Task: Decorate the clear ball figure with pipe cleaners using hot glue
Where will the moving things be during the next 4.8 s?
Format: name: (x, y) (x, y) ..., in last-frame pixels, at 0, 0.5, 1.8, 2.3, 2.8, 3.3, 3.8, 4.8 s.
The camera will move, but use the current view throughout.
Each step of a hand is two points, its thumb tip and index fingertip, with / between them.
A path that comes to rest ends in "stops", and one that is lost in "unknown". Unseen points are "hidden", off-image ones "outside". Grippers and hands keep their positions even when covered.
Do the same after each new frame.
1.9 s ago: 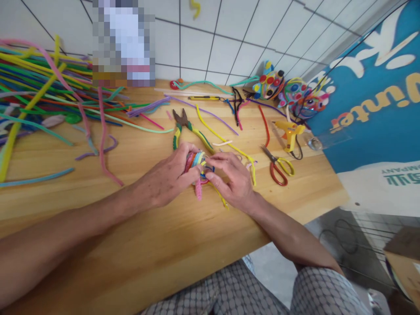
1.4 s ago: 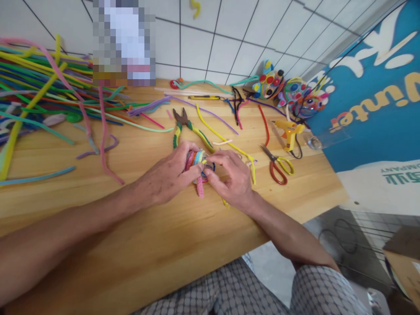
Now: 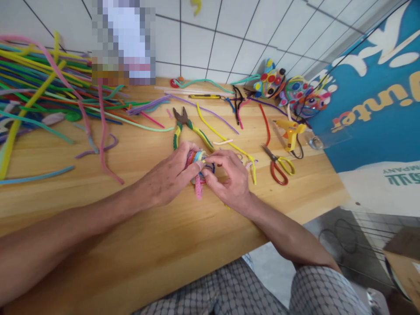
left hand: (201, 159)/(197, 157) (201, 158)/(198, 157) (200, 159)/(198, 152) (199, 159)/(198, 152) (200, 159)/(198, 151) (201, 160)/(199, 152) (202, 169)/(199, 152) (201, 160)/(198, 152)

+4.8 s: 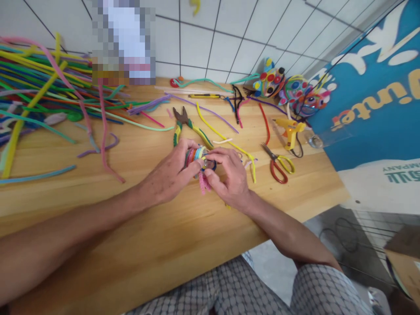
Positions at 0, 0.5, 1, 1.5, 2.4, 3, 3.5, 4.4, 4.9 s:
yellow hot glue gun: (291, 128) (291, 128) (291, 128) (293, 123) (295, 117) (245, 155) stops
left hand: (201, 159)/(198, 151) (201, 158)/(196, 153) (199, 166)/(202, 154) (197, 165)/(202, 161) (196, 165)/(201, 157) (197, 166)/(203, 158) (197, 167)/(205, 159) stops
right hand: (207, 170)/(203, 160) (206, 168)/(206, 160) (206, 170)/(206, 158) (276, 138)/(279, 131) (283, 125)/(282, 126) (235, 159)/(243, 150) (234, 158)/(241, 152) (229, 160)/(238, 151) (233, 159)/(238, 152)

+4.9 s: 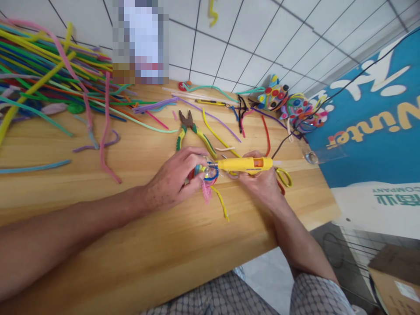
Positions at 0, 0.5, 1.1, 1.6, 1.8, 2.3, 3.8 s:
right hand: (235, 169)/(241, 162) (239, 170)/(241, 162) (239, 169)/(242, 161) (237, 169)/(240, 161) (236, 168)/(240, 160) (236, 169)/(239, 162) (242, 178)/(242, 168)

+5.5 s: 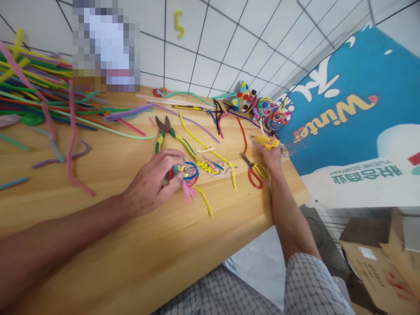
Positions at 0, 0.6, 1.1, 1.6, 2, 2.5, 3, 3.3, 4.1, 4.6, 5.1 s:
left hand: (180, 171)/(186, 167) (180, 172)/(187, 169) (181, 175)/(185, 169) (180, 170)/(184, 161) (184, 167)/(187, 155) (184, 166)/(188, 154) (183, 163)/(189, 155) (189, 167)/(189, 157) (186, 172)/(189, 155) (185, 171)/(187, 157) (178, 157)/(178, 155)
right hand: (261, 146)/(263, 145) (271, 142)/(285, 133) (186, 192)/(186, 159) (183, 193)/(188, 160) (184, 185)/(194, 158) (184, 185)/(192, 159) (183, 185)/(192, 159) (184, 185)/(192, 159) (184, 185)/(192, 158) (184, 188)/(185, 169) (184, 187)/(183, 169)

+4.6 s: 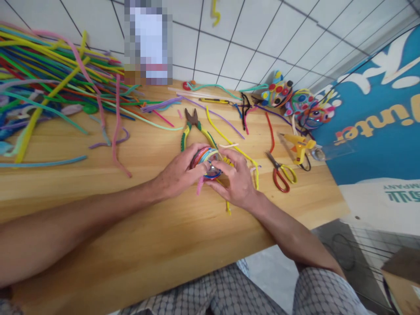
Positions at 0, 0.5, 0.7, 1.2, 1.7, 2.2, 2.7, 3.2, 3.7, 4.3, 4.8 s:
left hand: (209, 164)/(211, 151) (204, 150)/(203, 147) (203, 137)/(194, 153) (206, 136)/(193, 150) (210, 144)/(196, 154) (207, 159)/(210, 164) (204, 162)/(211, 162) (203, 162)/(210, 164) (203, 163)/(207, 166) stops

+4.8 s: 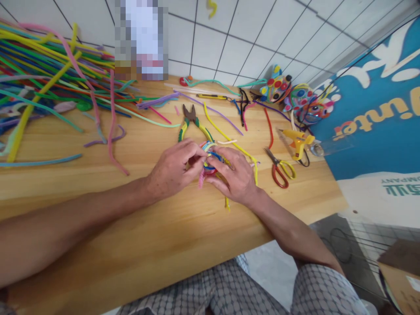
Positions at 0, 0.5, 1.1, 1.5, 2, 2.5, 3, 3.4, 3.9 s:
clear ball figure wrapped in pipe cleaners: (209, 158) (208, 158) (208, 158) (209, 158) (211, 155) (213, 153) (218, 156) (221, 154) (219, 151)
left hand: (200, 159)/(204, 162) (198, 150)/(199, 149) (206, 155)/(202, 148) (207, 154)/(204, 148) (206, 159)/(207, 144) (204, 156)/(214, 142) (204, 148)/(216, 141) (210, 158)/(213, 138) (209, 158)/(213, 138)
right hand: (205, 181)/(204, 160) (205, 181)/(205, 157) (206, 180)/(208, 155) (206, 177)/(212, 150) (227, 157)/(227, 159) (230, 155)/(226, 152) (234, 149)/(230, 150) (237, 145)/(230, 157) (232, 155)/(232, 148)

